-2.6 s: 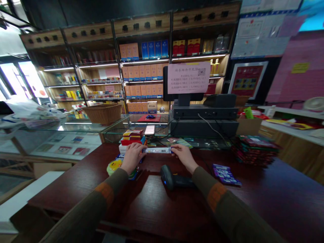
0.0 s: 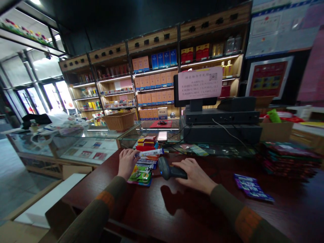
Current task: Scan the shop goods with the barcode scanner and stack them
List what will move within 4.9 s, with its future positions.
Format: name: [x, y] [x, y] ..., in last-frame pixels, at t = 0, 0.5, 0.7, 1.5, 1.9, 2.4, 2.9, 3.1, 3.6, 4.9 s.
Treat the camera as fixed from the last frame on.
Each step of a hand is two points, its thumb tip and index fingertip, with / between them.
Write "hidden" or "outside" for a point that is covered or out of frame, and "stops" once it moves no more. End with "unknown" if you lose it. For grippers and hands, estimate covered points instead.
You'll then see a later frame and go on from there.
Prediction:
black handheld barcode scanner: [172, 171] [167, 170] [166, 170] [176, 186] [180, 188] stops
blue and white candy stick pack: [150, 153] [149, 152] [149, 152] [147, 152] [146, 152] [145, 152] [149, 153] [148, 154] [144, 156] [142, 163]
left hand: [139, 157]/[140, 153] [137, 157]/[138, 152] [137, 157]/[138, 152] [136, 156]/[137, 152] [135, 156]/[136, 152] [135, 156]/[136, 152] [138, 155]/[139, 151] [137, 155]/[139, 151] [134, 160]/[136, 157] [131, 164]/[132, 158]
right hand: [177, 179]/[173, 166] [173, 178]/[169, 167] [172, 178]/[168, 167] [183, 197]/[176, 176] [185, 198]/[180, 181] [176, 162]/[173, 160] [162, 152]/[161, 151] [161, 152]/[161, 154] [156, 154]/[156, 155] [156, 166]/[153, 167]

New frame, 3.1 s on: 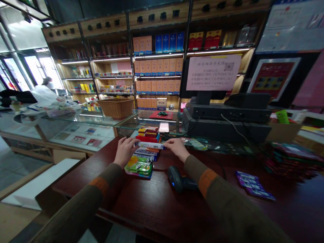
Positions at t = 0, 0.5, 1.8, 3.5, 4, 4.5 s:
blue and white candy stick pack: [150, 145] [145, 148] [142, 154] stops
left hand: [138, 146]/[140, 142] [134, 151]/[136, 147] [130, 154]/[131, 148] unknown
right hand: [164, 144]/[163, 146] [158, 146]/[158, 147] [156, 158]/[153, 159] [162, 136]/[158, 142] [160, 136]/[155, 142] [158, 136]/[153, 142]

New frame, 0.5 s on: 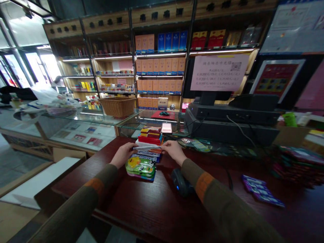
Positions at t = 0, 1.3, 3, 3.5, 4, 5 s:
blue and white candy stick pack: [148, 148] [145, 155] stops
stack of red, white and yellow boxes: [150, 138] [150, 138] [150, 139] [150, 139] [148, 138] [140, 138]
right hand: [161, 147]/[161, 148] [159, 159]/[156, 160] [165, 137]/[161, 143] [163, 137]/[158, 143] [161, 137]/[156, 143] [151, 136]/[145, 140]

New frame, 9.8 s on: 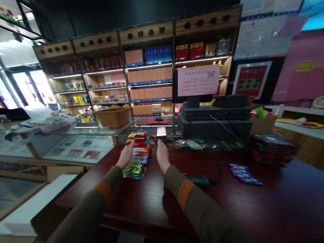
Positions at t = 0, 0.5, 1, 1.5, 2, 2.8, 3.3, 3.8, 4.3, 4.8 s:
stack of red and green snack packets: [273, 151] [273, 151] [273, 151] [273, 151] [273, 151] [273, 151] [273, 151] [272, 150] [270, 151] [265, 152]
red and green snack packet: [275, 140] [275, 140] [275, 140] [275, 140] [275, 140] [275, 140] [275, 140] [275, 140] [272, 141] [266, 143]
left hand: [134, 141]/[138, 146] [155, 149]/[155, 149] [160, 156]/[160, 156] [179, 153]/[179, 152] [201, 154]/[201, 153] [227, 158]/[228, 157] [254, 149]/[247, 147] [251, 142]/[255, 145] [258, 141]/[271, 146] [255, 142]/[271, 149]
right hand: [160, 140]/[154, 144] [182, 141]/[175, 144] [202, 145]/[195, 145] [230, 149]/[222, 148] [244, 156]/[238, 154] [283, 157]/[272, 158] [303, 159]/[290, 160] unknown

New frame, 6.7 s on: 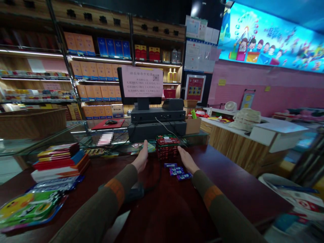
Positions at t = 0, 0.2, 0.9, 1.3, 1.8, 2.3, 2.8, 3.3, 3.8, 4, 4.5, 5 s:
red and green snack packet: [168, 140] [168, 140] [168, 140] [165, 141] [166, 140] [160, 142] [137, 148] [129, 155] [125, 161] [124, 162] [124, 160] [121, 162]
left hand: [145, 141]/[152, 144] [140, 142]/[146, 145] [140, 141]/[149, 143] [151, 135]/[160, 138] [155, 133]/[162, 138] unknown
right hand: [177, 147]/[175, 147] [178, 150]/[176, 149] [172, 146]/[170, 145] [173, 138]/[172, 138] [173, 139]/[172, 139] [167, 141]/[164, 142] [151, 157]/[141, 146] [134, 160]/[133, 155] [130, 158]/[132, 157] [130, 157]/[132, 157] [128, 153]/[131, 156] [123, 155]/[126, 157]

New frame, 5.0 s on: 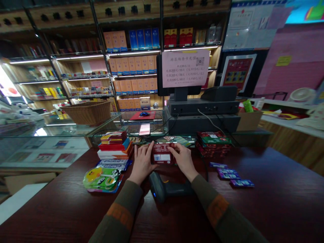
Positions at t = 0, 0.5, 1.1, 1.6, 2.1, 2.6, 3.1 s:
black handheld barcode scanner: [168, 188] [168, 188] [168, 188] [166, 186] [168, 177] [169, 178] [170, 184]
red and green snack packet: [163, 153] [161, 154] [157, 155] [153, 155] [150, 153] stops
left hand: [157, 163]/[153, 142] [155, 163]/[153, 143] [150, 164]/[149, 146] [146, 165]/[146, 147] [145, 163]/[144, 146] stops
right hand: [169, 147]/[170, 150] [169, 148]/[169, 147] [172, 160]/[169, 151] [174, 206]/[166, 176] [177, 188]/[167, 175] [178, 189]/[169, 178] [180, 194]/[168, 179]

